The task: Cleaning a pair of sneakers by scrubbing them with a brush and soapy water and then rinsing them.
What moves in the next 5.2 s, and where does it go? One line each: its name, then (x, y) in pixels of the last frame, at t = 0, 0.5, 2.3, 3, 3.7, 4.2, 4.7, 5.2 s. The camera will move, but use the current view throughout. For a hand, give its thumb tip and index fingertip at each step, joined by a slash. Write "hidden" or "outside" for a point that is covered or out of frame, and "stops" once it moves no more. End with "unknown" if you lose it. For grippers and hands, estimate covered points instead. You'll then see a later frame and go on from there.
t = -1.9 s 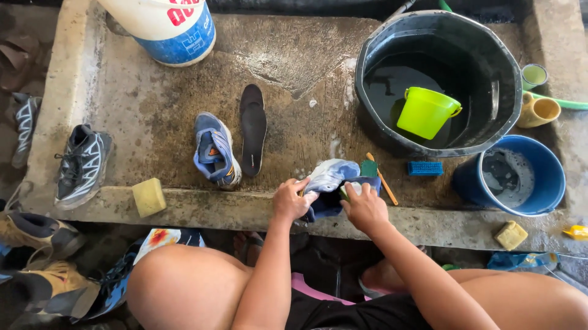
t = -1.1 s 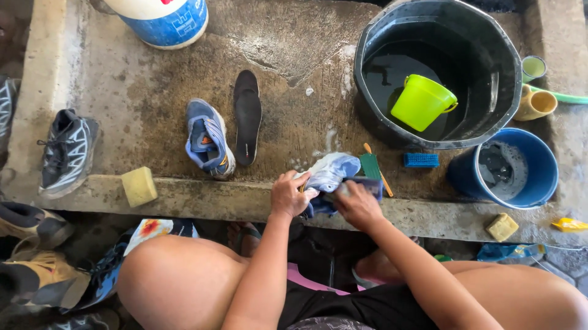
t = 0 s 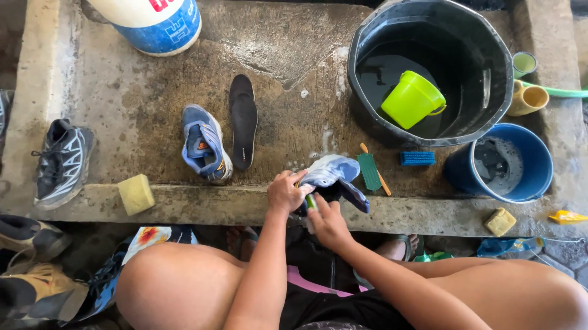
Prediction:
blue sneaker with white sole: (328, 178) (327, 172) (324, 168) (321, 167) (312, 132) (308, 130) (311, 109) (328, 117)
green scrub brush with white bristles: (311, 204) (318, 198) hidden (384, 187) (387, 151) stops
small lime green pail: (412, 100) (412, 100) (412, 100) (412, 100) (412, 100) (409, 71) (393, 86) (365, 59)
left hand: (311, 188)/(306, 172) (307, 180)/(305, 169) (316, 179)/(302, 168) (312, 180)/(295, 163) (304, 149)/(287, 155) (312, 143)/(295, 146) (321, 140)/(287, 126) (333, 131)/(320, 105)
right hand: (314, 216)/(316, 201) (318, 182)/(320, 190) (315, 193)/(316, 187) (383, 183)/(374, 172) (424, 89)/(425, 107) (434, 88)/(439, 79) (408, 110)/(412, 106) (391, 83)/(395, 79)

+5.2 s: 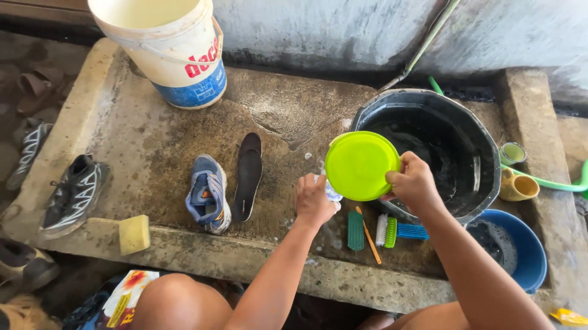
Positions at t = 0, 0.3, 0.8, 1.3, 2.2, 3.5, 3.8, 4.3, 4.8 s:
blue sneaker with white sole: (331, 191) (335, 197) (335, 213) (330, 205) (335, 210) (332, 218) (331, 216) (324, 231) (312, 221)
small lime green pail: (362, 166) (362, 165) (365, 162) (363, 167) (370, 166) (360, 171) (367, 168) (352, 173) (397, 161)
left hand: (334, 205)/(324, 179) (344, 208)/(330, 173) (343, 196)/(322, 180) (328, 190)/(301, 175) (329, 214)/(330, 187) (330, 221)/(329, 201) (337, 195)/(308, 179) (309, 243)/(319, 214) (302, 204)/(291, 212)
right hand: (390, 173)/(394, 170) (385, 175)/(391, 173) (386, 175)/(396, 172) (387, 178)/(394, 173) (393, 179)/(402, 173) (386, 184)/(393, 178) (391, 182)/(398, 175) (374, 190)/(377, 181) (415, 177)/(425, 174)

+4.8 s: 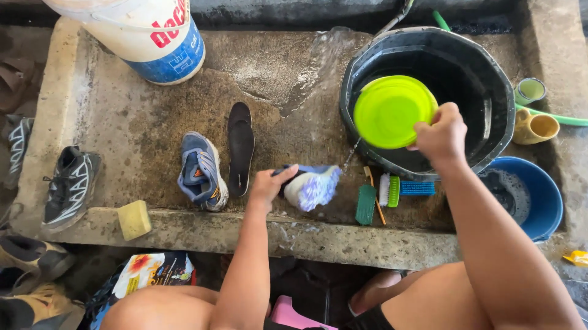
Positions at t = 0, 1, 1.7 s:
blue sneaker with white sole: (311, 187) (291, 181) (281, 175)
small lime green pail: (394, 112) (388, 123) (388, 123)
orange toothbrush: (376, 197) (360, 175) (287, 156)
left hand: (298, 171)/(289, 180) (290, 159)/(283, 163) (275, 155)/(281, 154)
right hand: (417, 127)/(428, 123) (356, 189)/(368, 190) (293, 179)/(289, 176)

